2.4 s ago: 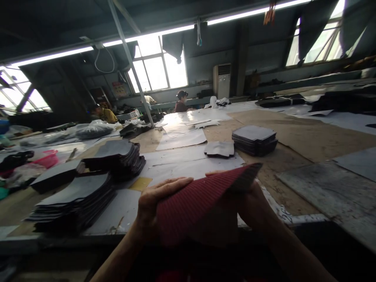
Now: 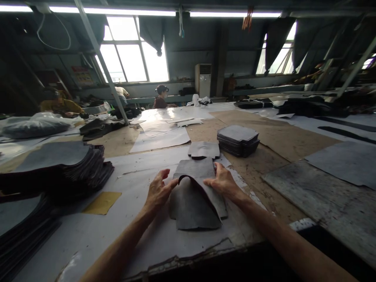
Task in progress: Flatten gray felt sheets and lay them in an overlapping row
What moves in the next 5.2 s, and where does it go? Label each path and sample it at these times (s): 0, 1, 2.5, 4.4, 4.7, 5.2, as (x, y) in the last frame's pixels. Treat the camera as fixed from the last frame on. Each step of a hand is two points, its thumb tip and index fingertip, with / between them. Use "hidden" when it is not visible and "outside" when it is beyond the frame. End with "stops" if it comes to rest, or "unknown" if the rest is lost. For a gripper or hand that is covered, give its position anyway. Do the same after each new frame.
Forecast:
fanned stack of gray felt sheets: (197, 196) (194, 201) (195, 199) (208, 203) (199, 208) (199, 200)
left hand: (179, 175)/(172, 170) (179, 181)/(174, 179) (177, 181)/(171, 175) (192, 193)/(189, 187) (190, 190)/(189, 190) (185, 188)/(188, 188)
right hand: (204, 178)/(209, 164) (205, 183)/(207, 173) (204, 177)/(206, 171) (216, 193)/(212, 190) (213, 190)/(208, 184) (211, 192)/(213, 187)

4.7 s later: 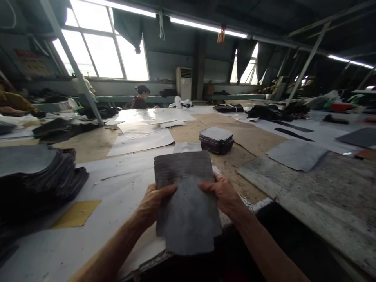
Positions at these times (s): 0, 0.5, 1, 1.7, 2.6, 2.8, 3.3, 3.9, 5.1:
fanned stack of gray felt sheets: (187, 202) (187, 194) (184, 197) (192, 204) (187, 202) (190, 200) (188, 201) (191, 203) (193, 213)
left hand: (178, 187)/(177, 187) (174, 185)/(176, 185) (171, 183)/(174, 181) (173, 190)/(173, 182) unknown
right hand: (198, 184)/(194, 179) (197, 185)/(198, 182) (201, 186)/(199, 176) (197, 186)/(198, 180) (203, 188)/(197, 183) (199, 184)/(194, 183) (202, 188)/(198, 183) (202, 189)/(200, 184) (205, 193)/(205, 179)

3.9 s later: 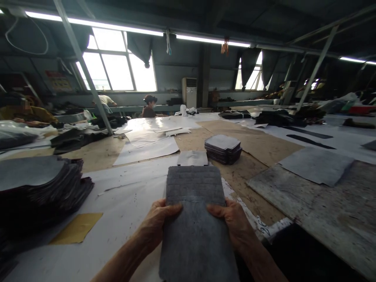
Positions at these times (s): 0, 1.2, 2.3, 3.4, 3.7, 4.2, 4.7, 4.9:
fanned stack of gray felt sheets: (196, 223) (199, 235) (199, 213) (199, 232) (200, 234) (200, 232) stops
left hand: (185, 205)/(185, 204) (188, 208)/(184, 187) (188, 203)/(182, 188) (183, 214)/(177, 219) (177, 212)/(170, 208) (179, 214)/(183, 198) stops
right hand: (208, 206)/(206, 200) (212, 211)/(211, 193) (212, 207)/(211, 193) (213, 217)/(220, 201) (214, 198)/(215, 183) (211, 193)/(214, 191) (212, 192)/(218, 194) (212, 191)/(218, 193)

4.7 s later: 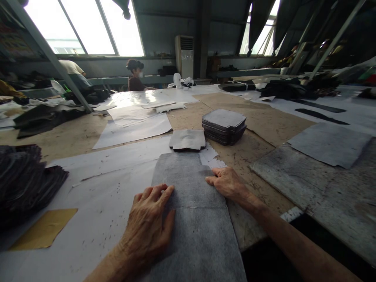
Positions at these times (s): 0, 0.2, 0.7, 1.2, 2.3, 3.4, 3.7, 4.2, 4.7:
left hand: (169, 209)/(175, 188) (169, 208)/(175, 188) (170, 206)/(176, 187) (170, 208)/(176, 188) (171, 211)/(175, 189) (170, 211)/(180, 189) (170, 209)/(181, 189) (169, 206)/(173, 184) (170, 191)/(169, 179)
right hand: (209, 180)/(217, 183) (209, 178)/(217, 182) (209, 177)/(217, 181) (207, 176)/(215, 182) (203, 176)/(204, 174) (211, 170)/(210, 164) (206, 181)/(203, 181) (208, 185)/(207, 176) (211, 181)/(217, 184)

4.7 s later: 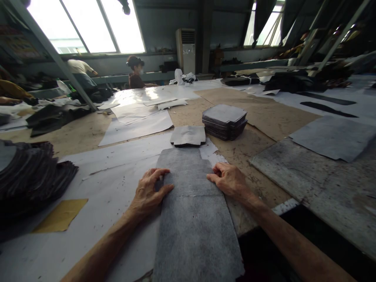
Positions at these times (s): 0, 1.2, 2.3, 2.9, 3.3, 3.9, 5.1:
left hand: (171, 183)/(170, 173) (171, 174)/(165, 181) (171, 187)/(169, 180) (170, 180)/(160, 188) (170, 180)/(164, 189) (167, 188)/(168, 184) (168, 186)/(164, 193)
right hand: (210, 174)/(215, 177) (212, 172)/(216, 177) (211, 182)/(211, 172) (212, 175)/(218, 181) (212, 176)/(217, 182) (212, 181)/(212, 177) (212, 181)/(218, 186)

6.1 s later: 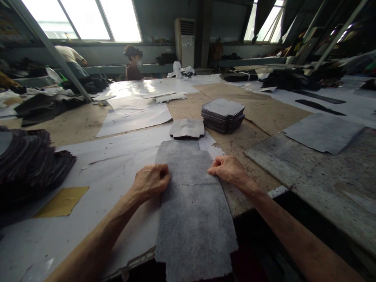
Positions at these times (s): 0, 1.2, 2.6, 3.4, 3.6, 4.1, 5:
fanned stack of gray felt sheets: (194, 207) (194, 208) (195, 210) (194, 211) (194, 211) (194, 210) (195, 214)
left hand: (167, 177)/(165, 180) (170, 184)/(162, 188) (171, 189)/(162, 193) (169, 189)/(164, 194) (169, 189)/(164, 191) (172, 196)/(170, 192) (169, 196)/(164, 201)
right hand: (212, 171)/(215, 172) (213, 180)/(216, 177) (214, 184)/(225, 191) (215, 184)/(221, 189) (216, 185)/(220, 188) (214, 194)/(216, 187) (216, 192)/(221, 195)

